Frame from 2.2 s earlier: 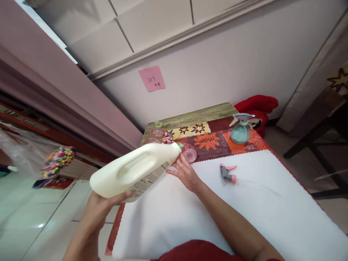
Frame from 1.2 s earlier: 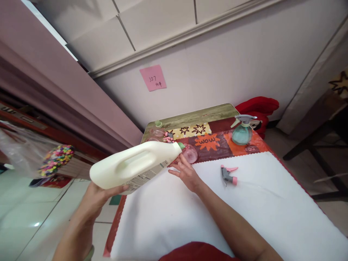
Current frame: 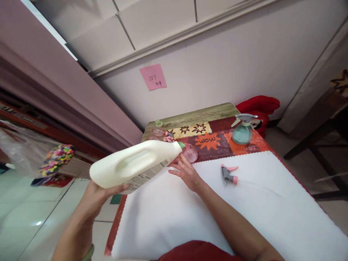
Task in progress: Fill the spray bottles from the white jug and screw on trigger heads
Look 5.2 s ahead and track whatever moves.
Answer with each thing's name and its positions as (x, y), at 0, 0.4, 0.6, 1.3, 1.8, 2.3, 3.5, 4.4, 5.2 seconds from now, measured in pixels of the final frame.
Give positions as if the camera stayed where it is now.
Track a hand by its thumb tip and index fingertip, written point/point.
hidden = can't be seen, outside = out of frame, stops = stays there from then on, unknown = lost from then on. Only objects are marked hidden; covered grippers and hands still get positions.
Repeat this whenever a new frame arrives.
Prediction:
left hand: (130, 183)/(124, 165) (129, 183)/(123, 162) (130, 183)/(123, 162) (130, 183)/(122, 160) (130, 183)/(122, 160) (129, 183)/(122, 161) (130, 184)/(124, 163) (130, 182)/(121, 158) (129, 184)/(120, 161)

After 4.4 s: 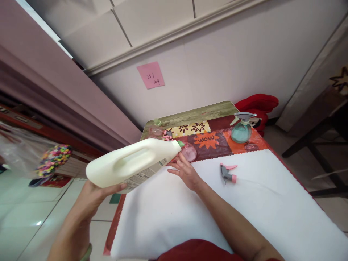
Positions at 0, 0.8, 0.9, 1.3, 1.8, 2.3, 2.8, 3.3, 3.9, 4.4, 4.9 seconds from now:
white jug with green spout: (133, 165) (132, 166) (132, 166) (132, 166) (132, 166) (132, 166) (132, 166) (132, 166) (145, 171) (141, 171) (127, 180)
left hand: (127, 183)/(119, 158) (126, 184)/(118, 161) (126, 184)/(118, 161) (127, 184)/(118, 160) (127, 185)/(118, 161) (127, 184)/(119, 161) (127, 185)/(118, 161) (128, 184)/(119, 162) (136, 196)/(128, 174) (135, 201)/(133, 184) (142, 215)/(143, 210)
right hand: (177, 160)/(174, 149) (177, 161)/(176, 147) (176, 161)/(176, 147) (177, 161)/(176, 147) (176, 161)/(176, 147) (176, 161)/(175, 147) (177, 160)/(176, 147) (176, 161)/(176, 147) (168, 171)/(172, 146) (124, 188)/(139, 159) (114, 195)/(125, 163)

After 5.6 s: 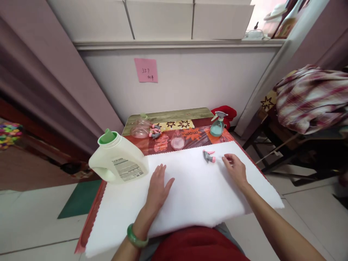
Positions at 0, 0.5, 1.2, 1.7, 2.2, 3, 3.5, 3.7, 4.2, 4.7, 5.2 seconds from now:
pink spray bottle: (177, 141) (177, 141) (177, 141) (177, 138) (171, 161) (168, 163) (172, 165) (173, 166) (175, 167) (180, 167) (184, 171)
grey and pink trigger head: (208, 157) (208, 157) (208, 157) (208, 157) (208, 157) (208, 157) (235, 108) (220, 111) (201, 120) (187, 132) (189, 132)
left hand: (170, 178)/(166, 168) (175, 193)/(168, 177) (183, 156)/(169, 144) (186, 143)/(171, 135) (177, 165)/(165, 156) (162, 165)/(167, 157) (164, 166)/(172, 161) (164, 167)/(173, 161) (165, 168)/(175, 161) (167, 165)/(183, 162) (168, 166)/(192, 172)
right hand: (223, 157)/(225, 157) (237, 161)/(239, 156) (239, 163)/(241, 156) (240, 162)/(241, 156) (239, 162)/(238, 157) (213, 162)/(209, 157) (227, 117)/(224, 115) (216, 120)/(215, 116) (196, 132)/(196, 127) (188, 141)/(184, 138) (190, 145)/(186, 140)

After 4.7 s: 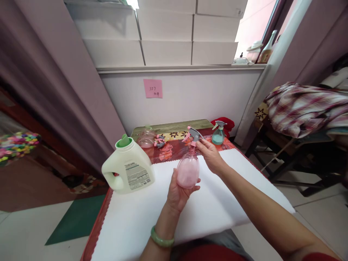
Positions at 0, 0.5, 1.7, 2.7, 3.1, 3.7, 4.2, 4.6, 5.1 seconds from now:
pink spray bottle: (188, 170) (192, 173) (194, 179) (192, 177) (191, 178) (193, 177) (193, 171) (199, 171) (198, 173)
grey and pink trigger head: (194, 136) (197, 135) (204, 139) (205, 141) (208, 140) (210, 137) (211, 139) (225, 137) (219, 139)
left hand: (176, 168)/(191, 166) (178, 168)/(201, 173) (181, 169)/(204, 177) (186, 175)/(185, 171) (198, 183)/(181, 177) (178, 168)/(200, 173) (204, 181)/(179, 164) (199, 183)/(178, 161) (197, 180)/(199, 167)
right hand: (196, 141)/(191, 141) (199, 144)/(195, 141) (206, 145)/(197, 147) (206, 146)/(197, 151) (207, 146)/(199, 150) (209, 146)/(200, 149) (207, 142)/(199, 145) (216, 140)/(207, 144) (212, 146)/(200, 146)

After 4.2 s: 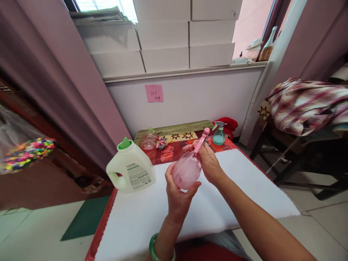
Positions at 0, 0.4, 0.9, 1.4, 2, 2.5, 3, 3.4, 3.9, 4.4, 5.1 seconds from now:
pink spray bottle: (186, 170) (191, 170) (191, 172) (183, 172) (204, 158) (229, 144) stops
grey and pink trigger head: (203, 139) (215, 137) (209, 139) (186, 148) (207, 140) (233, 131) stops
pink spray bottle: (148, 144) (148, 144) (148, 144) (148, 144) (148, 144) (148, 144) (148, 144) (148, 144) (148, 144) (149, 146) (186, 163)
left hand: (197, 180)/(174, 163) (191, 181)/(172, 161) (188, 179)/(194, 167) (171, 168)/(182, 161) (188, 170)/(179, 165) (186, 181)/(180, 169) (187, 182)/(182, 170) (187, 179)/(178, 168) (165, 148)/(160, 146) (167, 145)/(164, 141) (187, 153)/(186, 147)
right hand: (197, 143)/(192, 146) (205, 140)/(198, 144) (201, 146)/(192, 146) (180, 161)/(187, 144) (197, 164)/(206, 153) (223, 147)/(234, 140) (225, 147)/(240, 139) (211, 151)/(212, 151) (202, 152)/(203, 153) stops

